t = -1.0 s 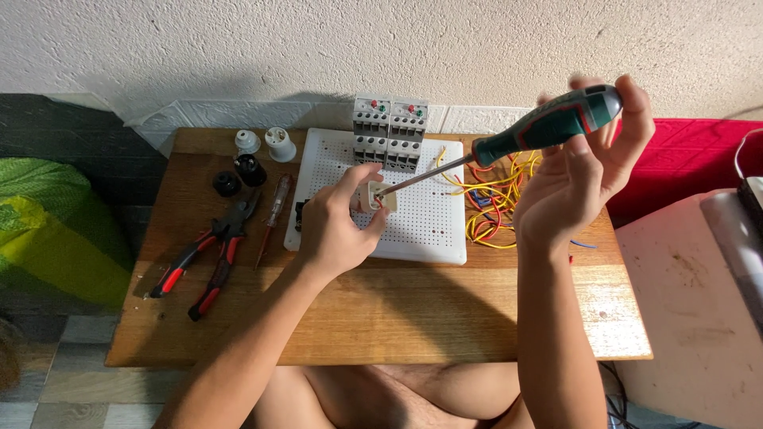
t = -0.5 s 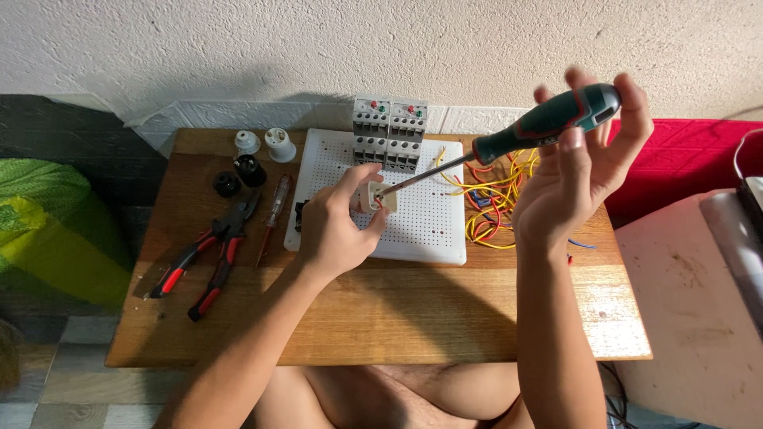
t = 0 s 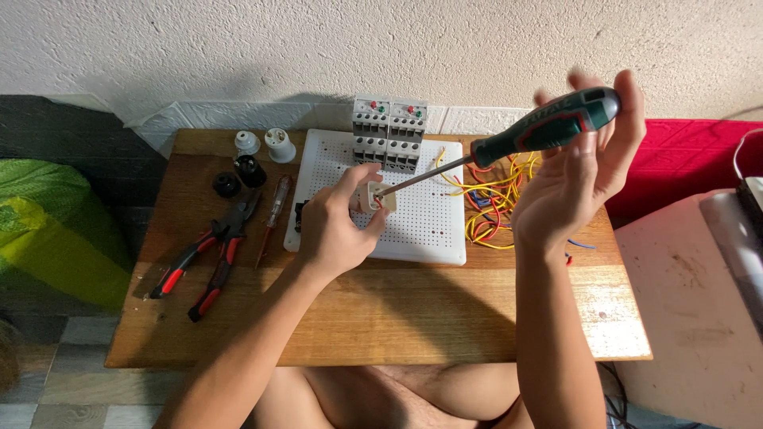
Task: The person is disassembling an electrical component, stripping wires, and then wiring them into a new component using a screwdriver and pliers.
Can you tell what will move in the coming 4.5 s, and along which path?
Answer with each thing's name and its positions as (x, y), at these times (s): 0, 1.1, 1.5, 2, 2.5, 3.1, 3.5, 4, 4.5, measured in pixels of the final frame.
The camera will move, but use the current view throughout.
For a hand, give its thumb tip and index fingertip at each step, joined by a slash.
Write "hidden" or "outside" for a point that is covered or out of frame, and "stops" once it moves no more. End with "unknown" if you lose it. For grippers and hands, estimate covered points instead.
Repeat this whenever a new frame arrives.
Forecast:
right hand: (580, 132)/(631, 75) (547, 118)/(632, 82) (558, 117)/(624, 72) (578, 119)/(625, 75) (542, 121)/(618, 81) (551, 118)/(622, 79) (550, 118)/(624, 83) (560, 117)/(618, 91) (558, 117)/(625, 81)

